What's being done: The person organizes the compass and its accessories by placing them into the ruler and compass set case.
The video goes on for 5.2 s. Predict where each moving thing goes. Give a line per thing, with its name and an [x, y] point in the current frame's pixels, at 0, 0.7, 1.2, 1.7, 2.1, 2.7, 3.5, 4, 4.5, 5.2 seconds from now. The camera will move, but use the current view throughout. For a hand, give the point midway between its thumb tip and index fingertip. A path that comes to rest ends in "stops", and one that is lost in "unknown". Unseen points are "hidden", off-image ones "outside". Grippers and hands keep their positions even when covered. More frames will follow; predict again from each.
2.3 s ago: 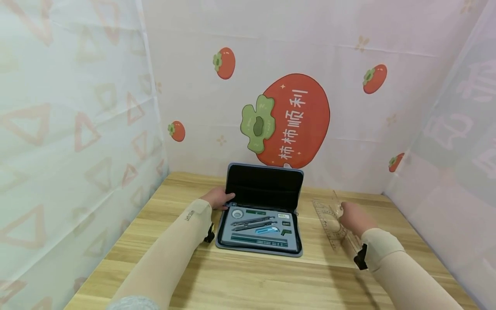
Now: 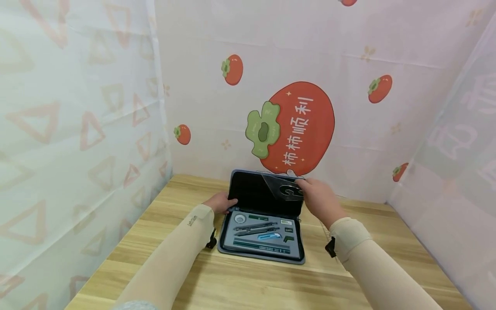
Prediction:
clear plastic set square: [284, 189] [258, 191] [255, 192] [255, 185] [256, 186] [253, 191] [252, 193] stops
right hand: [294, 188] [266, 191] [261, 190] [261, 185] [262, 187] [261, 197] [261, 201] [260, 197] [263, 200] [318, 209]

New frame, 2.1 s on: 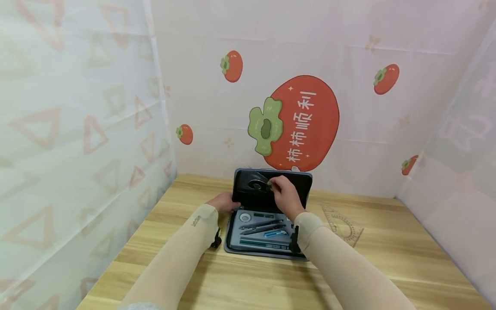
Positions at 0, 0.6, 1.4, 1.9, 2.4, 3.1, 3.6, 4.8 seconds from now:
clear plastic set square: [259, 184] [257, 189] [256, 192] stops
clear set square with protractor cutout: [342, 226] [342, 226] [342, 226] [342, 226] [342, 226] [342, 226] [337, 229] [340, 199]
right hand: [266, 186] [265, 195] [265, 199] [264, 196] [267, 198] [324, 206] [337, 231] [339, 192]

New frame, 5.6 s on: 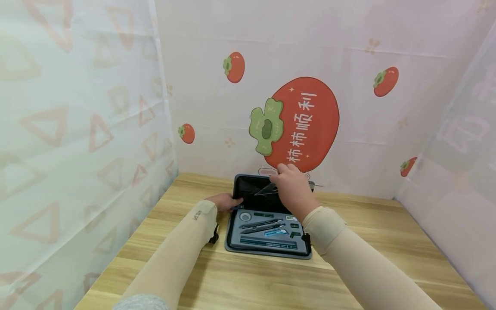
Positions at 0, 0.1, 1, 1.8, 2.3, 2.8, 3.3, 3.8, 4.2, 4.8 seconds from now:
clear set square with protractor cutout: [277, 189] [272, 189] [271, 187] [270, 185] [272, 188] [273, 188] [274, 189] [273, 187] [270, 181] [271, 188]
right hand: [268, 183] [264, 183] [265, 185] [279, 176] [278, 184] [278, 184] [277, 185] [276, 183] [276, 172] [277, 187]

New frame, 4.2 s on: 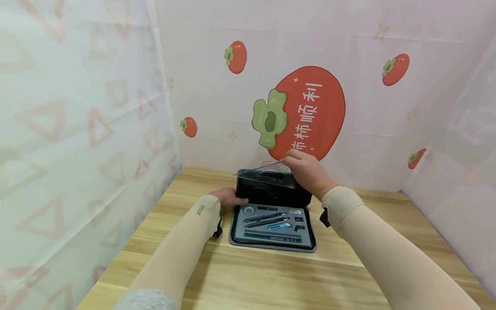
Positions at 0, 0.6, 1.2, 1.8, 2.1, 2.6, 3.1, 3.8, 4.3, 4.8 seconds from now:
blue zippered compass set case: [274, 214] [274, 213] [274, 214] [273, 218] [274, 223] stops
clear set square with protractor cutout: [273, 175] [274, 182] [274, 186] hidden hidden hidden hidden hidden hidden hidden
left hand: [240, 198] [240, 198] [240, 198] [244, 193] [249, 213] [249, 241] stops
right hand: [279, 166] [280, 182] [280, 178] [295, 198] [296, 222] [294, 240] unknown

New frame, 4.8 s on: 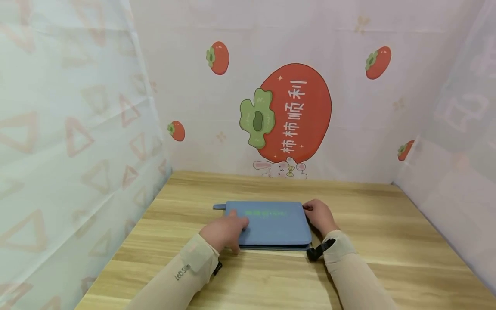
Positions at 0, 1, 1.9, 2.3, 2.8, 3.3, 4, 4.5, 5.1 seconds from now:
blue zippered compass set case: [267, 225] [268, 221] [274, 207] stops
left hand: [238, 243] [237, 229] [246, 197] [248, 197] [247, 197] [247, 198] [286, 196] [296, 195] [295, 190]
right hand: [299, 209] [303, 211] [312, 209] [318, 199] [311, 190] [302, 189] stops

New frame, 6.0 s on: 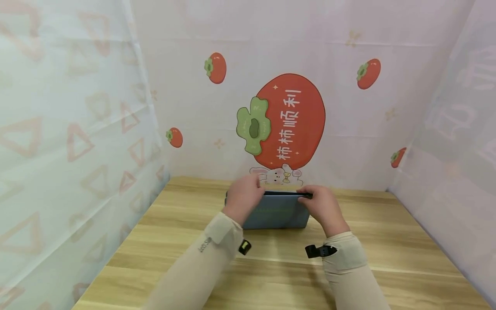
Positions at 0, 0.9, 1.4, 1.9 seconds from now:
blue zippered compass set case: [268, 211] [266, 210] [266, 216] [269, 231]
left hand: [255, 191] [216, 221] [236, 203] [240, 240]
right hand: [295, 196] [294, 195] [298, 210] [293, 245]

